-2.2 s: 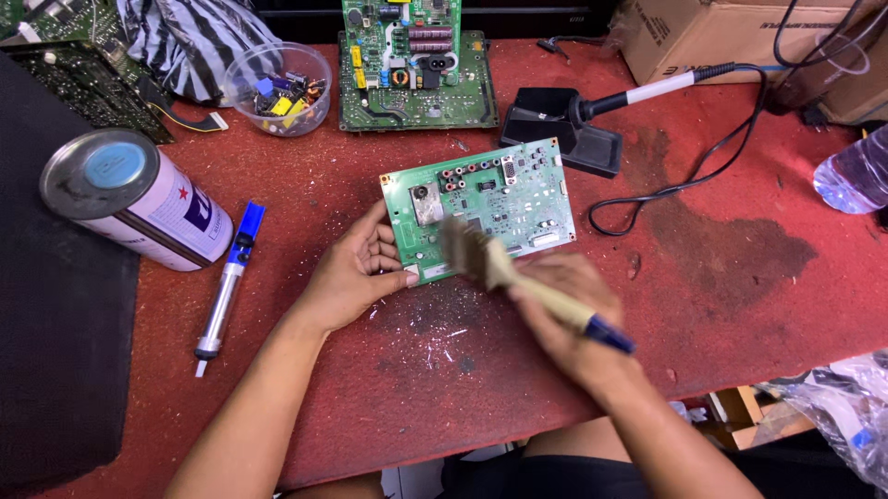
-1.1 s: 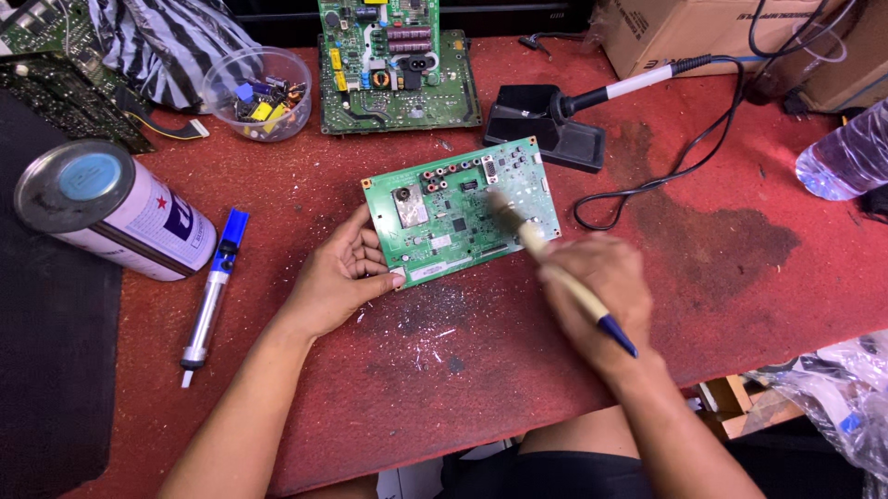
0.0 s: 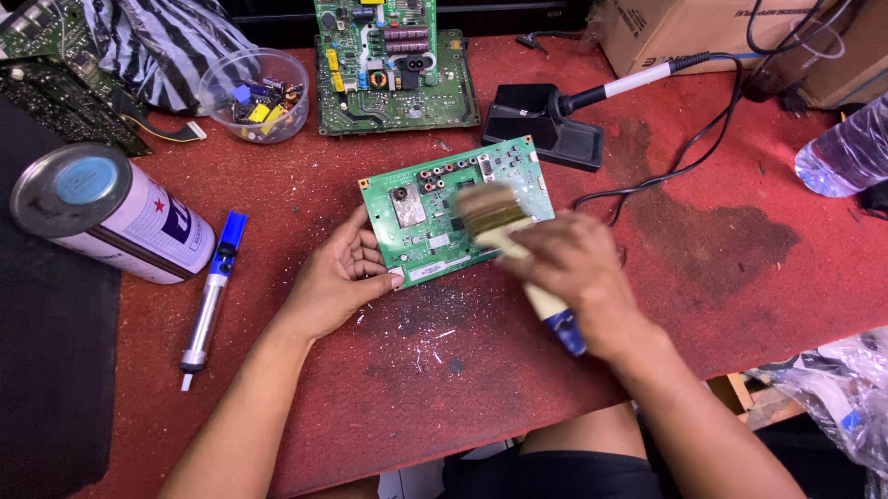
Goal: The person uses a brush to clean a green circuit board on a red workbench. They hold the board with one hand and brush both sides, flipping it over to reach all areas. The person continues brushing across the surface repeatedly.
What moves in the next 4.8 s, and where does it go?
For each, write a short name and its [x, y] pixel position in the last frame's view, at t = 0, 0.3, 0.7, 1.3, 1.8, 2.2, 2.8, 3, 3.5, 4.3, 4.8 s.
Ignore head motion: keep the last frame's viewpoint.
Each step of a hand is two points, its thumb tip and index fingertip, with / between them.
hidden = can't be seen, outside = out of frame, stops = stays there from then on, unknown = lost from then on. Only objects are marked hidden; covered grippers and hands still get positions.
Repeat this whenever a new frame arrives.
paintbrush with cream and blue handle: [522, 263] [491, 281] [500, 274] [524, 203] [452, 223] [483, 278] [445, 243] [469, 246] [461, 244] [455, 123] [572, 92]
right hand: [525, 270]/[502, 260] [489, 294]/[466, 284] [498, 283]/[480, 273] [549, 228]/[498, 199] [482, 214]/[462, 214] [484, 301]/[475, 286] [430, 258]/[430, 243] [457, 259]/[453, 250] [447, 256]/[445, 246] [438, 150]/[430, 128] [562, 119]/[553, 94]

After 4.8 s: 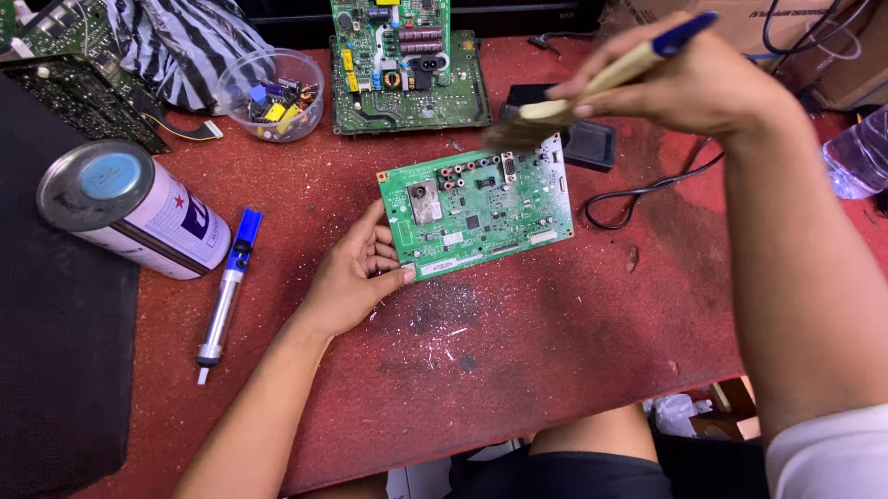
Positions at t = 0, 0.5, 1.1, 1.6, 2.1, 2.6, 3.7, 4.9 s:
paintbrush with cream and blue handle: [590, 90] [581, 120] [602, 205] [604, 239] [639, 206] [625, 196] [642, 234] [613, 227]
right hand: [579, 117]/[571, 93] [559, 134]/[566, 116] [579, 210]/[583, 195] [582, 244]/[581, 231] [619, 204]/[628, 198] [611, 195]/[608, 190] [625, 229]/[632, 229] [611, 247]/[591, 234]

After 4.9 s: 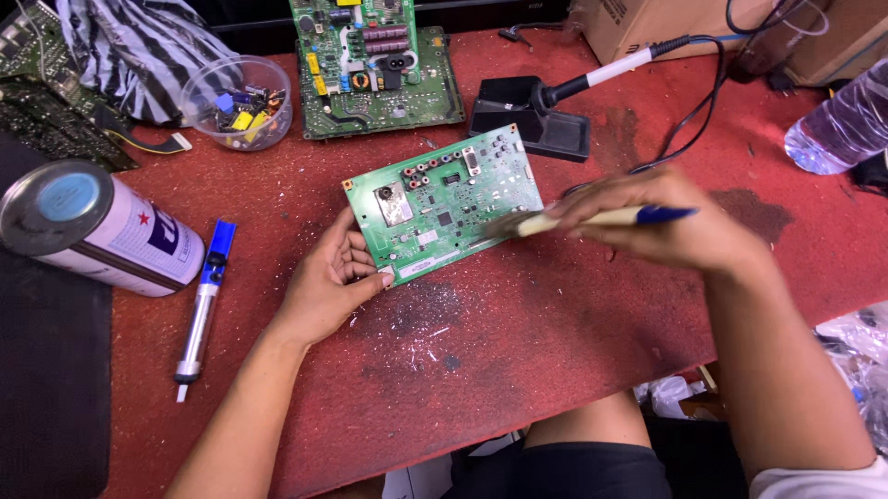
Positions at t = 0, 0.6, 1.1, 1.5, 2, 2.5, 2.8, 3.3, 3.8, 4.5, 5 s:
paintbrush with cream and blue handle: [580, 219] [568, 237] [505, 277] [506, 249] [522, 244] [541, 247] [535, 245] [484, 303] [457, 349] [540, 259] [546, 150]
left hand: [391, 282]/[357, 203] [391, 282]/[359, 204] [386, 282]/[350, 207] [384, 281]/[351, 208] [383, 282]/[351, 209] [384, 282]/[349, 209] [384, 278]/[350, 208] [374, 273]/[346, 209] stops
right hand: [579, 239]/[560, 227] [572, 259]/[549, 246] [531, 310]/[485, 292] [505, 269]/[486, 259] [517, 261]/[502, 251] [539, 263]/[525, 256] [530, 265]/[509, 255] [485, 317]/[460, 316] [467, 372]/[433, 360] [543, 275]/[518, 263] [531, 153]/[534, 140]

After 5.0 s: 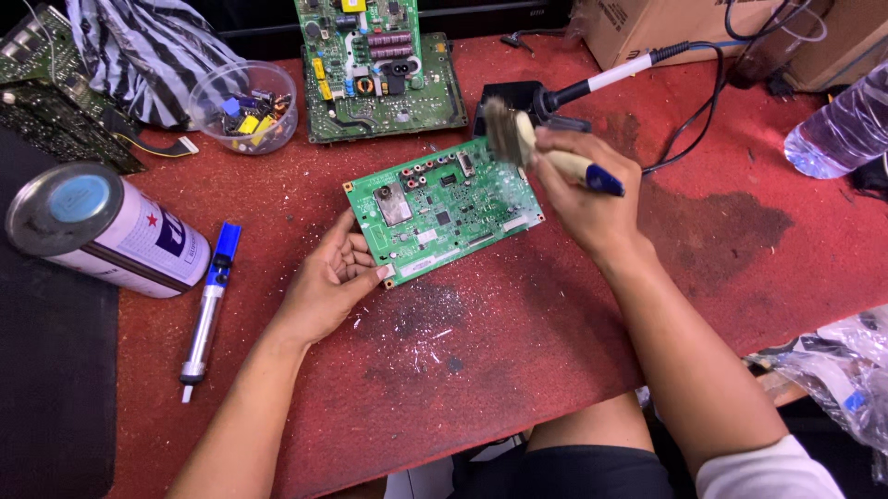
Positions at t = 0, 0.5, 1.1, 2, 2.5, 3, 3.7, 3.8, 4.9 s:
paintbrush with cream and blue handle: [548, 152] [555, 150] [542, 150] [589, 147] [592, 179] [563, 157] [510, 214] [484, 222] [469, 261]
right hand: [533, 155]/[537, 142] [537, 154]/[541, 138] [519, 149]/[524, 140] [571, 149]/[578, 139] [569, 182]/[577, 175] [540, 157]/[549, 149] [506, 229]/[490, 232] [474, 242]/[459, 242] [464, 285]/[455, 289]

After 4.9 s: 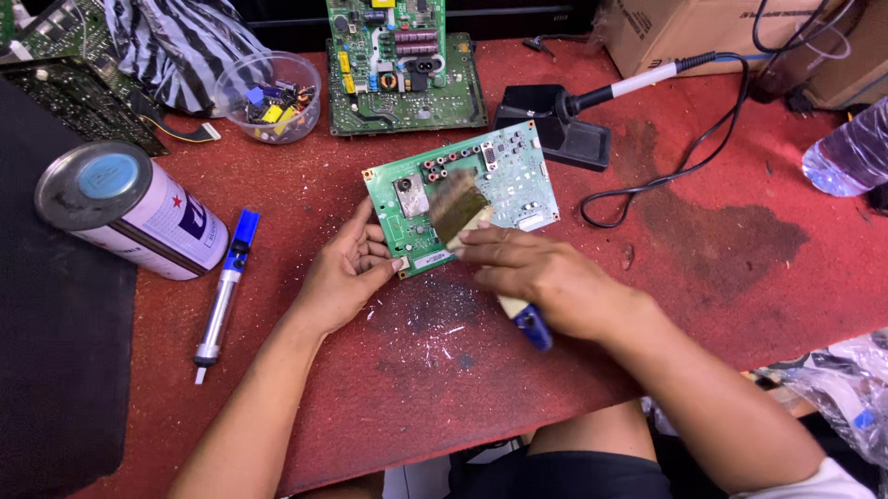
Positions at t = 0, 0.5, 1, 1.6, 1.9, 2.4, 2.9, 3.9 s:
paintbrush with cream and blue handle: [488, 258] [505, 271] [474, 226] [502, 219] [421, 239] [430, 246] [461, 119] [521, 271]
right hand: [483, 282]/[473, 285] [500, 292]/[485, 298] [460, 233]/[459, 228] [483, 218]/[489, 215] [409, 249]/[403, 245] [411, 252]/[414, 249] [432, 119]/[439, 116] [511, 279]/[501, 272]

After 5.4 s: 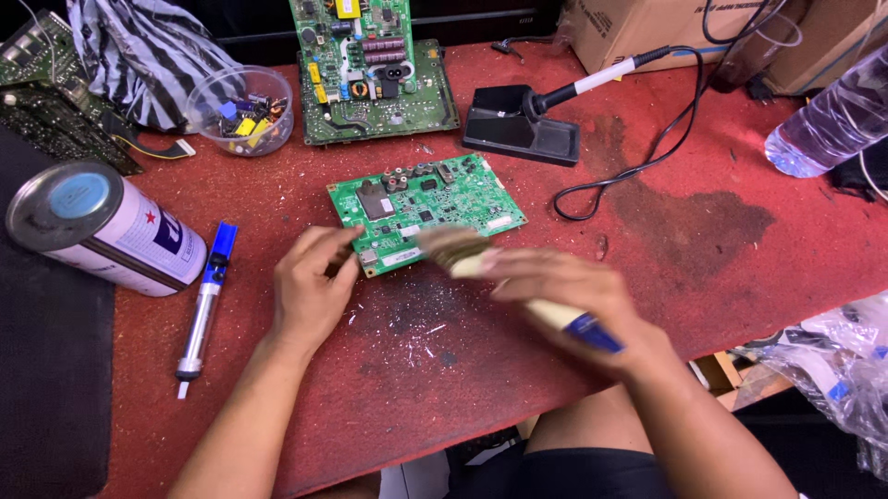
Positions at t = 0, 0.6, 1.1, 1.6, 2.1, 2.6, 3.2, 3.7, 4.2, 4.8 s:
green rectangular circuit board: [427, 212] [379, 185] [394, 189] [408, 196] [401, 204] [400, 203] [400, 201] [399, 198] stops
paintbrush with cream and blue handle: [513, 281] [584, 208] [449, 180] [550, 141] [485, 202] [456, 217] [537, 184] [437, 250] [555, 203] [532, 221]
left hand: [354, 259]/[361, 231] [308, 220]/[305, 219] [318, 234]/[323, 220] [321, 236]/[324, 220] [315, 231]/[314, 213] [324, 242]/[318, 210] [318, 238]/[309, 208] [321, 240]/[311, 212] [320, 239]/[310, 211] [321, 236]/[311, 204]
right hand: [516, 313]/[491, 300] [567, 214]/[582, 208] [426, 185]/[441, 173] [533, 140]/[544, 139] [468, 205]/[480, 203] [435, 223]/[448, 211] [519, 185]/[525, 193] [422, 256]/[431, 247] [530, 200]/[546, 193] [519, 230]/[520, 222]

